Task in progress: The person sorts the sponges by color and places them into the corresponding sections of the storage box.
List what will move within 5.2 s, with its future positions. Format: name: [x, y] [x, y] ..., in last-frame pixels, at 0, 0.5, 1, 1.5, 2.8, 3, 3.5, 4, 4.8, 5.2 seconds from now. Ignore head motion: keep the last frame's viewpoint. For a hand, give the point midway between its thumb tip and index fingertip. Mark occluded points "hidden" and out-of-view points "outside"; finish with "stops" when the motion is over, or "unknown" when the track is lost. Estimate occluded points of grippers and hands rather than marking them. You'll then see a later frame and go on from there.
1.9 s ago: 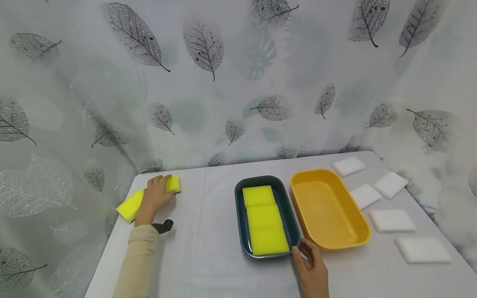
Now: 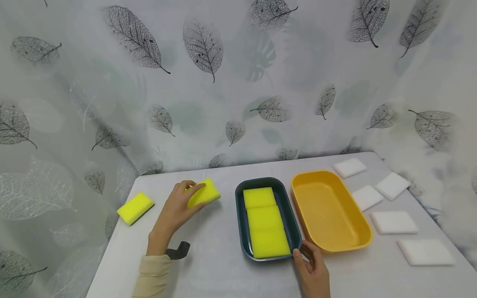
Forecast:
yellow sponge: [203, 194] [217, 196] [235, 204] [256, 216] [267, 224] stops
left hand: [207, 196] [221, 200] [240, 207] [259, 218] [272, 229] [270, 227] [261, 226] [236, 217] [185, 203] [164, 202]

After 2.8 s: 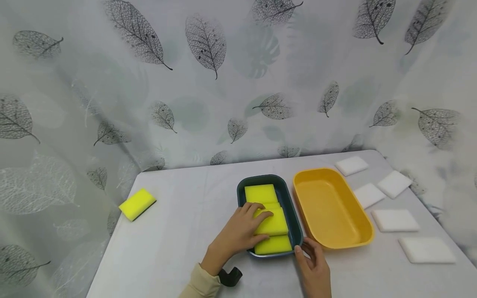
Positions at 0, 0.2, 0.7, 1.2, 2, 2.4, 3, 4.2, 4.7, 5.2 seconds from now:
yellow sponge: [137, 204] [137, 204] [137, 204] [137, 204] [137, 204] [137, 204] [141, 202] [151, 197] [170, 194] [191, 191]
left hand: [273, 226] [272, 224] [263, 224] [238, 214] [187, 200] [166, 199] [146, 199] [152, 198] [170, 197] [192, 194]

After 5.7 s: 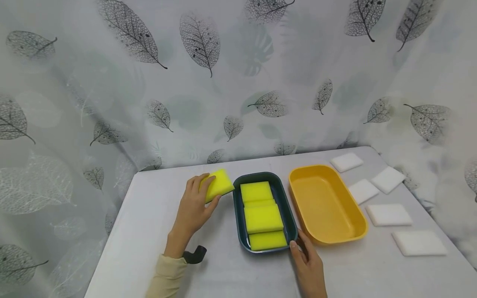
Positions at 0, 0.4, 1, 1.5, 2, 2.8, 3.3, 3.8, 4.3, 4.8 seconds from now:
yellow sponge: [216, 185] [236, 187] [252, 191] [251, 193] [246, 194] [242, 192] stops
dark green tray: [265, 212] [263, 212] [258, 213] [255, 213] [248, 212] [242, 209] stops
left hand: [219, 187] [238, 189] [253, 193] [251, 195] [246, 197] [267, 204] [298, 217] [305, 217] stops
right hand: [296, 233] [294, 233] [288, 233] [282, 234] [274, 234] [286, 242] [327, 249] [374, 221] [385, 205] [386, 204]

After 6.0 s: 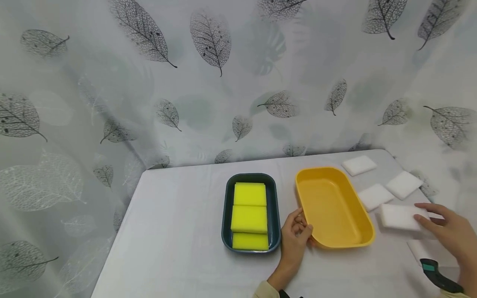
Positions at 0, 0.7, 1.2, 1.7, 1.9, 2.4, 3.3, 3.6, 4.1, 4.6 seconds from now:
white sponge: [404, 218] [373, 204] [342, 210] [329, 218] [327, 220] [327, 225] [329, 231] stops
right hand: [420, 208] [384, 199] [352, 204] [336, 212] [334, 214] [333, 219] [337, 224] [337, 225] [341, 204] [377, 184]

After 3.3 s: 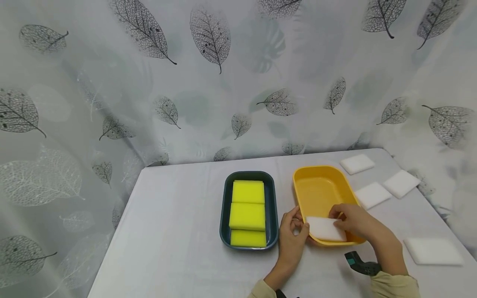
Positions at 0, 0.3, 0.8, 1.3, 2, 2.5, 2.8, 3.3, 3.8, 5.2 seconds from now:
white sponge: [373, 195] [373, 195] [373, 195] [373, 195] [375, 193] [371, 192] [375, 193] [377, 195] [379, 195] [374, 179]
right hand: [335, 223] [335, 223] [340, 203] [375, 183] [383, 192] [382, 196] [388, 196] [392, 195] [402, 194] [389, 182]

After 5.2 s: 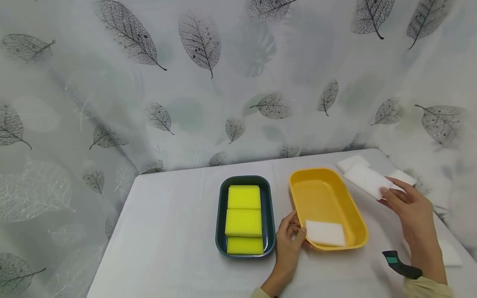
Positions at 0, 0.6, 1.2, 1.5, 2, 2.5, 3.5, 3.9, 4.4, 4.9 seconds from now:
white sponge: [368, 181] [348, 186] [333, 192] [325, 198] [317, 205] [317, 212] stops
right hand: [385, 184] [364, 186] [347, 191] [339, 195] [329, 201] [327, 208] [327, 212] [328, 216] stops

